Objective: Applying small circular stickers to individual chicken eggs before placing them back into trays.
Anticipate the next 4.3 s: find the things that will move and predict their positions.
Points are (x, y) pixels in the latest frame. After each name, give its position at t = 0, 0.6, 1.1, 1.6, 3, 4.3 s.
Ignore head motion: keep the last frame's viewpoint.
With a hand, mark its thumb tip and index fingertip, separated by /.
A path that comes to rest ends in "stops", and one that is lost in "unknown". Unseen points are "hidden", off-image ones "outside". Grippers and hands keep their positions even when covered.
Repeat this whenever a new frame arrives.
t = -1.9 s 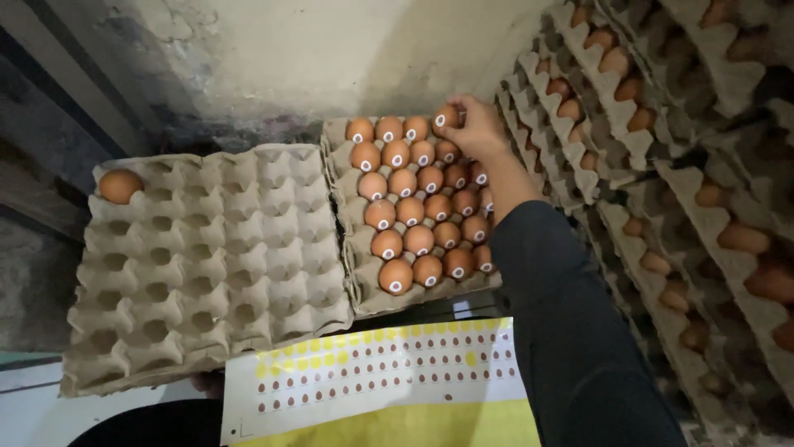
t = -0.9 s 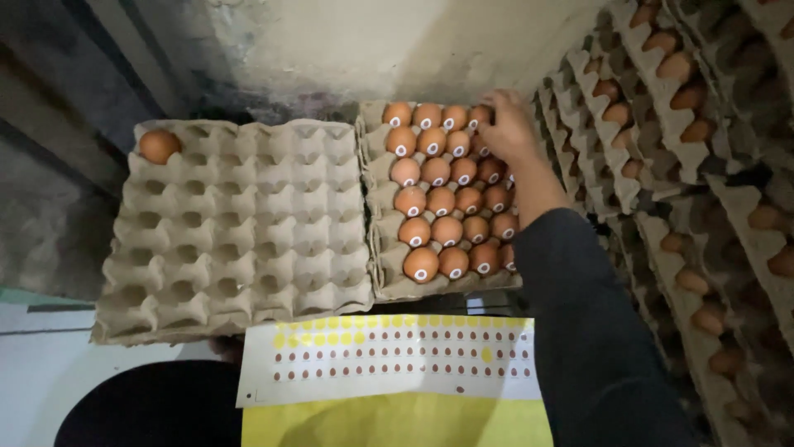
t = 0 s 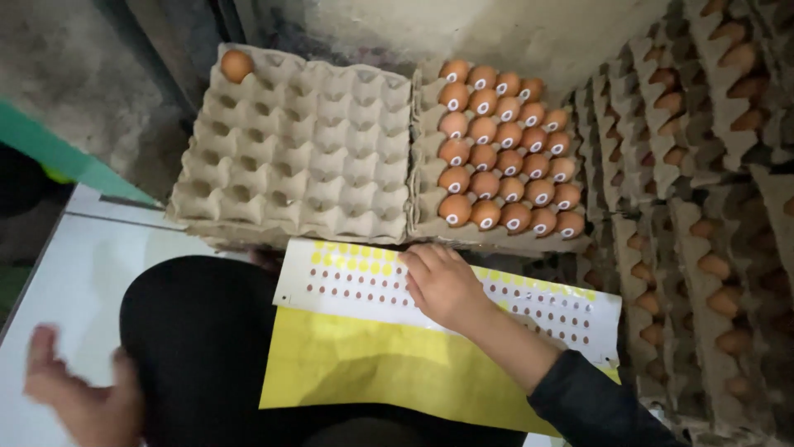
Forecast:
left hand: (122, 358)/(55, 337) (317, 304)/(258, 252) (400, 283)/(397, 250) (402, 286)/(410, 265) stops
right hand: (410, 279)/(403, 253) (425, 277)/(417, 257) (419, 290)/(423, 262) (415, 292)/(416, 275) (406, 288)/(403, 279) (405, 288)/(406, 276)

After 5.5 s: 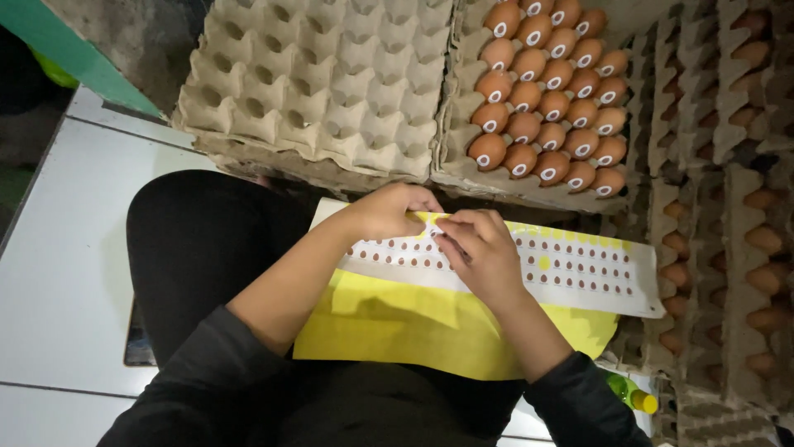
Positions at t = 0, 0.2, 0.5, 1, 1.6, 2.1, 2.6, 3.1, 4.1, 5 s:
left hand: (420, 228)/(437, 216) (417, 230)/(438, 202) (417, 230)/(436, 199) (416, 232)/(434, 200) (419, 230)/(429, 207) (419, 231)/(426, 216) (420, 232)/(426, 215) (421, 232)/(426, 215) (423, 233)/(431, 214) (391, 227)/(393, 201)
right hand: (440, 237)/(439, 224) (436, 236)/(436, 224) (430, 235)/(434, 232) (430, 234)/(433, 235) (433, 235)/(434, 236) (436, 236)/(435, 238) (436, 238)/(437, 240) (437, 238)/(438, 239) (442, 237)/(449, 238) (447, 240)/(454, 241)

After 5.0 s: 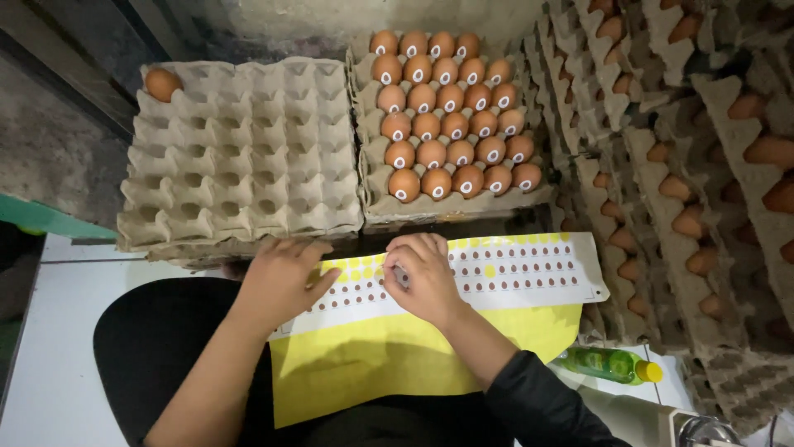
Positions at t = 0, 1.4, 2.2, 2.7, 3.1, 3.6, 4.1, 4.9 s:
yellow and white sticker sheet: (428, 317) (425, 312) (425, 309) (416, 304) (412, 306) (420, 306) (424, 307) (413, 312)
small round sticker: hidden hidden hidden (392, 248) (393, 248) (391, 248) (389, 249) (415, 229)
right hand: (386, 269)/(389, 269) (384, 264)/(389, 266) (387, 259)/(391, 260) (394, 256)/(395, 250) (394, 256)/(396, 248) (393, 256)/(394, 251) (392, 256)/(394, 248) (421, 237)/(422, 230)

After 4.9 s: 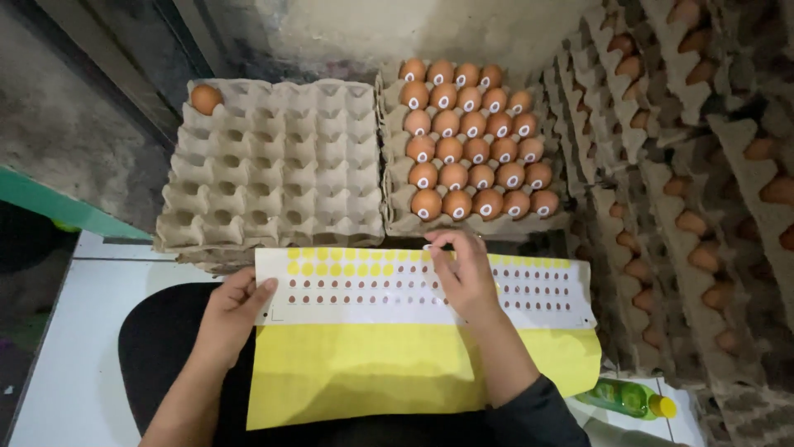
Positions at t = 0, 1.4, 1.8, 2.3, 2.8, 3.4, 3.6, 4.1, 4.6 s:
brown egg: (206, 98) (191, 79) (181, 74) (271, 180) (350, 247) (370, 257) stops
small round sticker: (428, 247) hidden hidden (381, 248) (392, 240) (385, 264) stops
left hand: (269, 286)/(275, 285) (191, 103)/(199, 82) (191, 104)/(186, 68) (267, 199)/(268, 159) (330, 250)/(350, 223) (359, 270)/(369, 242) stops
right hand: (433, 255)/(434, 248) (393, 260)/(400, 222) (393, 260)/(395, 220) (388, 259)/(393, 219) (403, 241)/(399, 239) (386, 260)/(388, 260) stops

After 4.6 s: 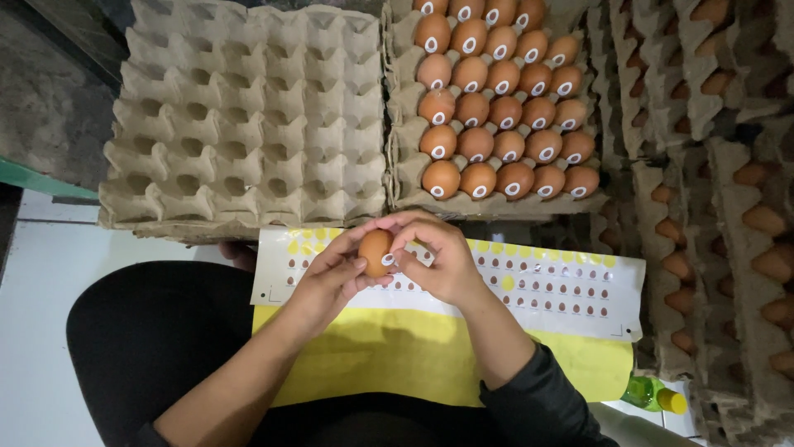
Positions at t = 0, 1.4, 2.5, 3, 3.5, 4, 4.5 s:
brown egg: (377, 253) (376, 254) (375, 255) (376, 257) (375, 266) (375, 313) (377, 383)
yellow and white sticker sheet: (444, 317) (444, 317) (444, 317) (444, 317) (444, 317) (447, 328) (426, 320)
small round sticker: (387, 260) (384, 259) (384, 258) (381, 258) (381, 268) (376, 314) (380, 386)
left hand: (362, 261)/(374, 226) (363, 265)/(374, 228) (362, 264)/(372, 230) (360, 265)/(373, 229) (360, 274)/(374, 235) (355, 324)/(379, 270) (352, 409)/(378, 335)
right hand: (392, 253)/(393, 253) (386, 261)/(392, 249) (380, 265)/(387, 250) (380, 262)/(379, 225) (384, 260)/(385, 230) (437, 253)/(436, 242) (479, 263)/(474, 246)

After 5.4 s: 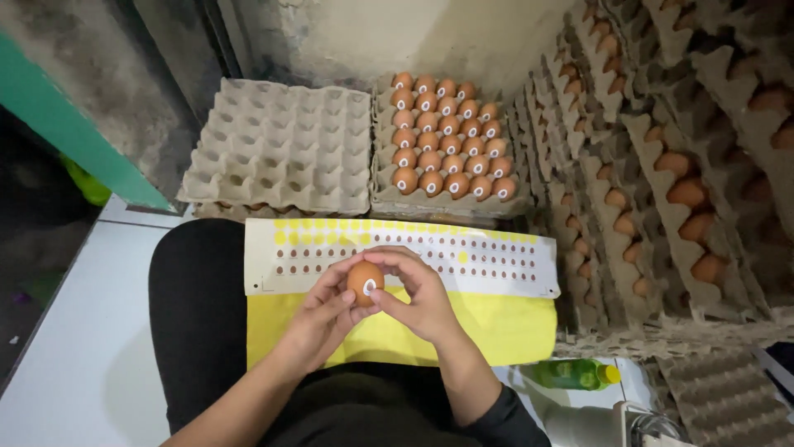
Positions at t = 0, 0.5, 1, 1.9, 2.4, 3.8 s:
brown egg: (365, 282) (378, 281) (374, 283) (368, 272) (356, 225) (357, 236)
small round sticker: (370, 287) (382, 284) (378, 286) (372, 275) (359, 227) (361, 239)
left hand: (352, 295)/(364, 260) (365, 292)/(376, 259) (362, 294)/(372, 262) (357, 282)/(368, 255) (345, 229)/(353, 206) (345, 243)/(354, 219)
right hand: (374, 297)/(368, 260) (390, 288)/(382, 257) (382, 291)/(377, 261) (374, 272)/(370, 251) (358, 231)/(358, 205) (359, 229)/(357, 217)

